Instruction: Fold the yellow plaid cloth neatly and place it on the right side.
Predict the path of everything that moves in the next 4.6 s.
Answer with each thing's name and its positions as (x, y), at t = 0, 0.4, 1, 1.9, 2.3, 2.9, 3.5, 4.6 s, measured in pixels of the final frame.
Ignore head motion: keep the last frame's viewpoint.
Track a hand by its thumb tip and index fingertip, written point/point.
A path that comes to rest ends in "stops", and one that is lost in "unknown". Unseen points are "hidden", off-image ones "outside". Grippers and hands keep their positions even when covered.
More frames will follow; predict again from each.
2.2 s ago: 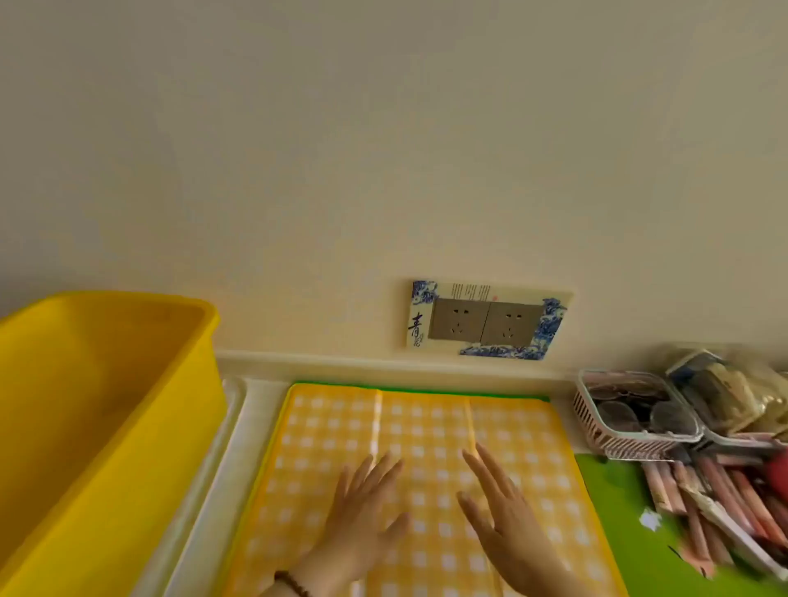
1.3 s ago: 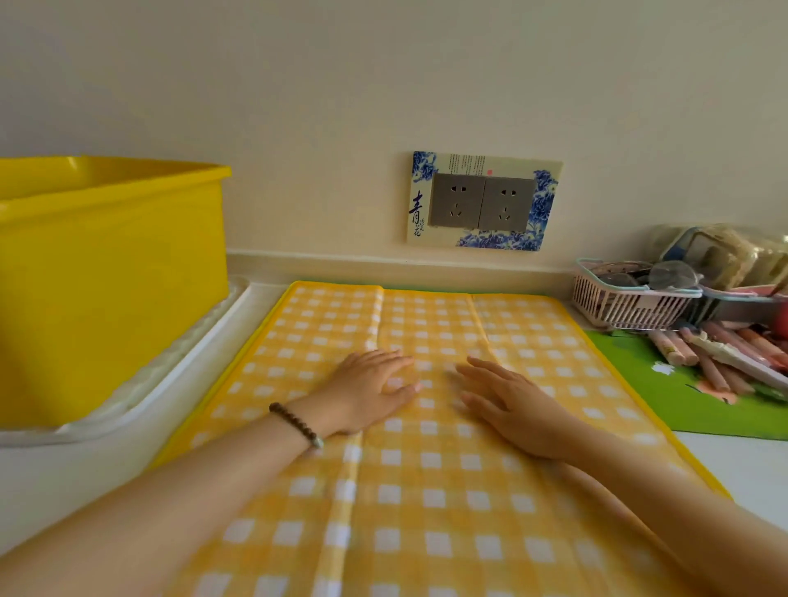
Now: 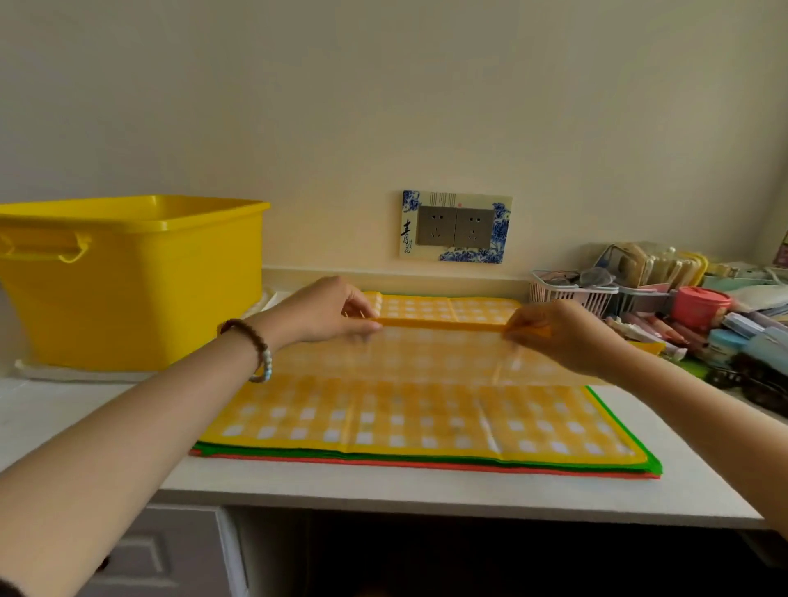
orange-yellow plaid cloth: (425, 348) (424, 337) (414, 344) (419, 348) (419, 347) (422, 345) (421, 342) (434, 364)
left hand: (383, 328)/(378, 328) (403, 303)/(398, 277) (402, 358)/(393, 335) (412, 364)/(396, 336) (414, 367)/(398, 340) (353, 358)/(346, 337) (371, 354)/(374, 358) (411, 346)/(412, 331)
right hand: (503, 335)/(501, 336) (477, 283)/(477, 281) (412, 336)/(412, 326) (490, 351)/(495, 333) (423, 369)/(419, 347) (424, 369)/(418, 347) (469, 372)/(456, 362) (472, 338)/(474, 338)

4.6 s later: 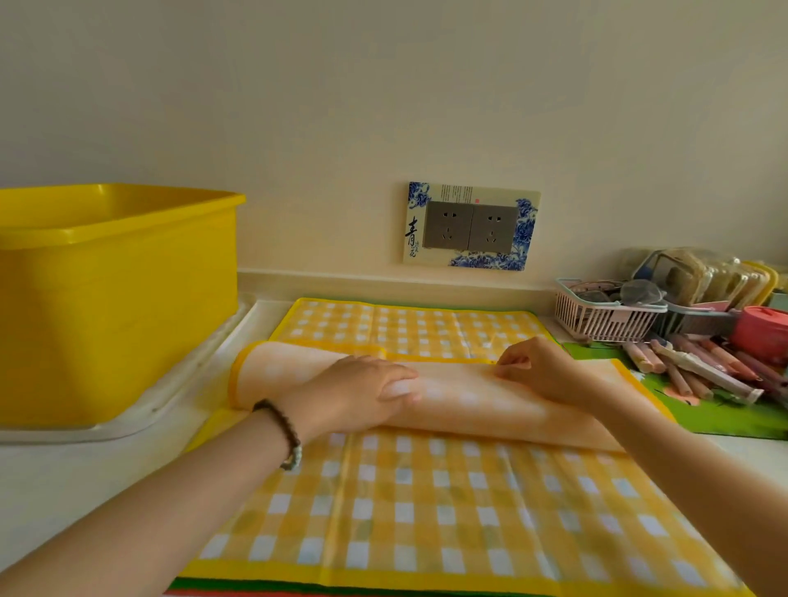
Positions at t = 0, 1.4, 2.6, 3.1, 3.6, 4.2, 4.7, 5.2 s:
orange-yellow plaid cloth: (443, 394) (426, 388) (433, 391) (432, 390) (412, 406) (426, 420) (432, 425) (426, 428)
left hand: (421, 394)/(421, 367) (417, 405)/(407, 367) (399, 363)/(379, 351) (444, 360)/(415, 352) (411, 326)/(405, 334) (395, 374)/(379, 377) (377, 482)/(387, 421) (348, 565)/(380, 429)
right hand: (494, 372)/(497, 372) (548, 402)/(549, 375) (443, 411)/(448, 375) (448, 402)/(452, 376) (471, 377)/(489, 352) (475, 406)/(487, 375) (520, 457)/(485, 419) (499, 470)/(468, 456)

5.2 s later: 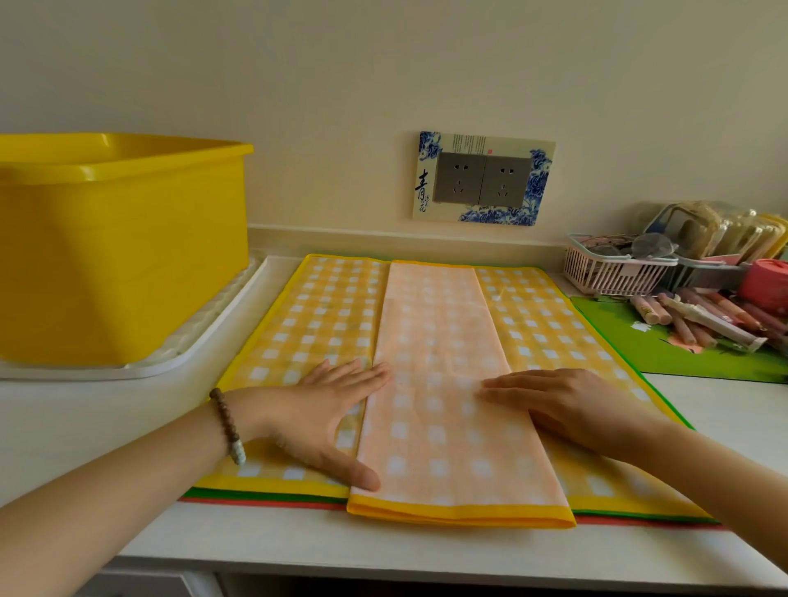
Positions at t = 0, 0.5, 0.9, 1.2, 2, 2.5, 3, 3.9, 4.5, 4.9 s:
orange-yellow plaid cloth: (441, 367) (455, 325) (441, 323) (439, 318) (440, 318) (439, 318) (441, 339) (452, 368) (445, 327) (437, 330)
left hand: (371, 482)/(395, 370) (380, 375)/(384, 355) (393, 358)/(382, 331) (416, 363)/(429, 331) (422, 397)/(428, 363) (411, 371)/(401, 335) (389, 384)/(420, 337) (393, 390)/(416, 362) (403, 352)/(384, 308) (417, 332)/(412, 311)
right hand: (510, 404)/(480, 394) (508, 352)/(500, 364) (491, 340)/(506, 338) (472, 359)/(463, 335) (516, 403)/(482, 370) (490, 372)/(468, 334) (525, 389)/(497, 381) (502, 403)/(478, 379) (492, 348)/(507, 334) (455, 326)/(455, 306)

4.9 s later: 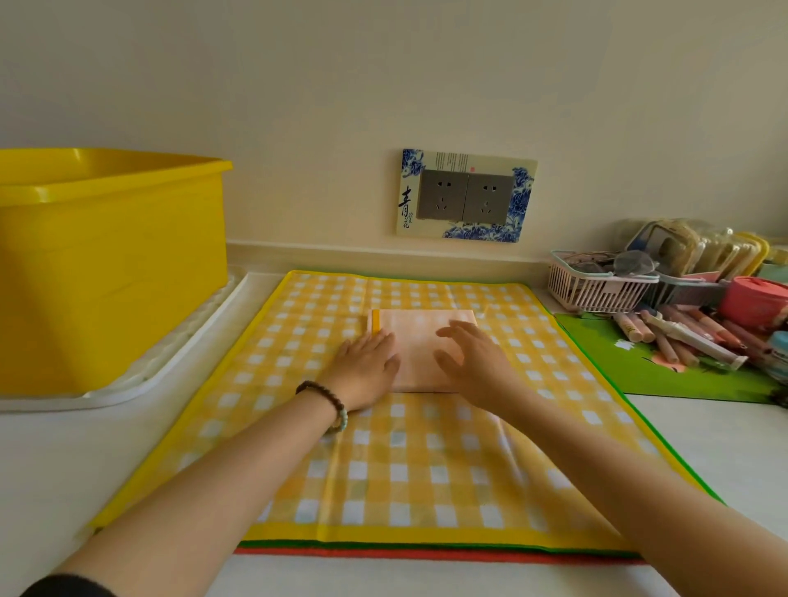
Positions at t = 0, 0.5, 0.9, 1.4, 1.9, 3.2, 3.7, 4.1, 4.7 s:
orange-yellow plaid cloth: (419, 351) (421, 353) (423, 356) (415, 363) (428, 357) (594, 328) (729, 405) (727, 420) (721, 415)
left hand: (397, 353)/(393, 331) (401, 352)/(390, 344) (396, 331)/(394, 311) (398, 332)/(393, 312) (394, 326)/(382, 309) (523, 321)/(527, 332) (671, 396)/(661, 400) (678, 404)/(662, 403) (634, 383)/(605, 368)
right hand: (436, 347)/(436, 326) (436, 356)/(451, 331) (437, 357)/(452, 333) (411, 331)/(418, 313) (453, 331)/(468, 312) (645, 330)/(628, 308) outside/(772, 387) (775, 423)/(766, 403) (715, 375)/(707, 338)

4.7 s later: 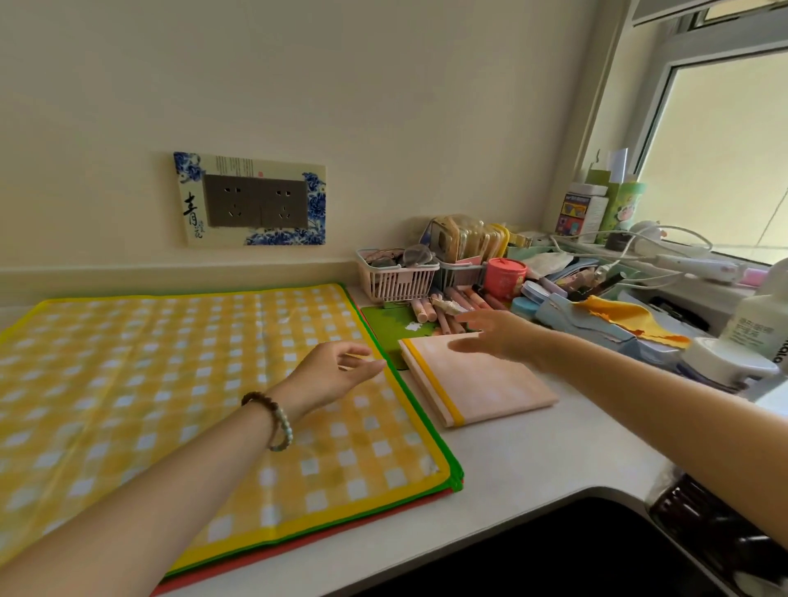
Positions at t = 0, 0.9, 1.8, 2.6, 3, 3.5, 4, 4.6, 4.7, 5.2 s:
yellow plaid cloth: (191, 388) (166, 410) (199, 373) (203, 361) (207, 360) (198, 359) stops
left hand: (387, 361)/(375, 351) outside/(159, 474) (130, 342)/(128, 326) (191, 389)/(181, 358) (184, 389)/(179, 357) (195, 401)/(181, 358) (179, 409)/(175, 365) (112, 428)/(134, 385) (116, 422)/(131, 395) (95, 402)/(108, 413)
right hand: (444, 341)/(447, 312) (235, 565)/(211, 500) (238, 337)/(244, 330) (192, 364)/(195, 353) (250, 369)/(257, 345) (284, 361)/(287, 339) (213, 401)/(210, 370) (220, 405)/(216, 375) (229, 404)/(226, 378) (251, 385)/(248, 382)

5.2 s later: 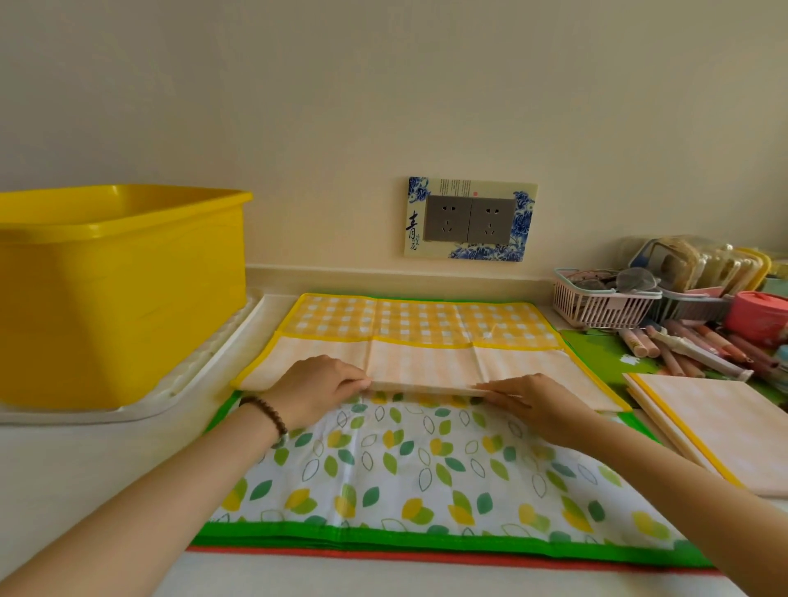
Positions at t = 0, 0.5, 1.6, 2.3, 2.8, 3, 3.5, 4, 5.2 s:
yellow plaid cloth: (425, 353) (435, 388) (434, 370) (425, 374) (421, 374) (424, 374) (419, 373) (428, 376) (417, 384)
left hand: (369, 379)/(370, 390) (367, 370)/(356, 390) (417, 372)/(406, 348) (417, 384)/(401, 353) (421, 388)/(402, 354) (423, 387)/(403, 353) (390, 384)/(373, 351) (375, 345)/(349, 324) (384, 317)/(384, 310)
right hand: (484, 391)/(473, 387) (506, 377)/(507, 390) (477, 338)/(470, 337) (439, 371)/(438, 351) (531, 377)/(531, 360) (453, 378)/(450, 358) (427, 390)/(426, 360) (428, 386)/(431, 358) (469, 352)/(493, 344)

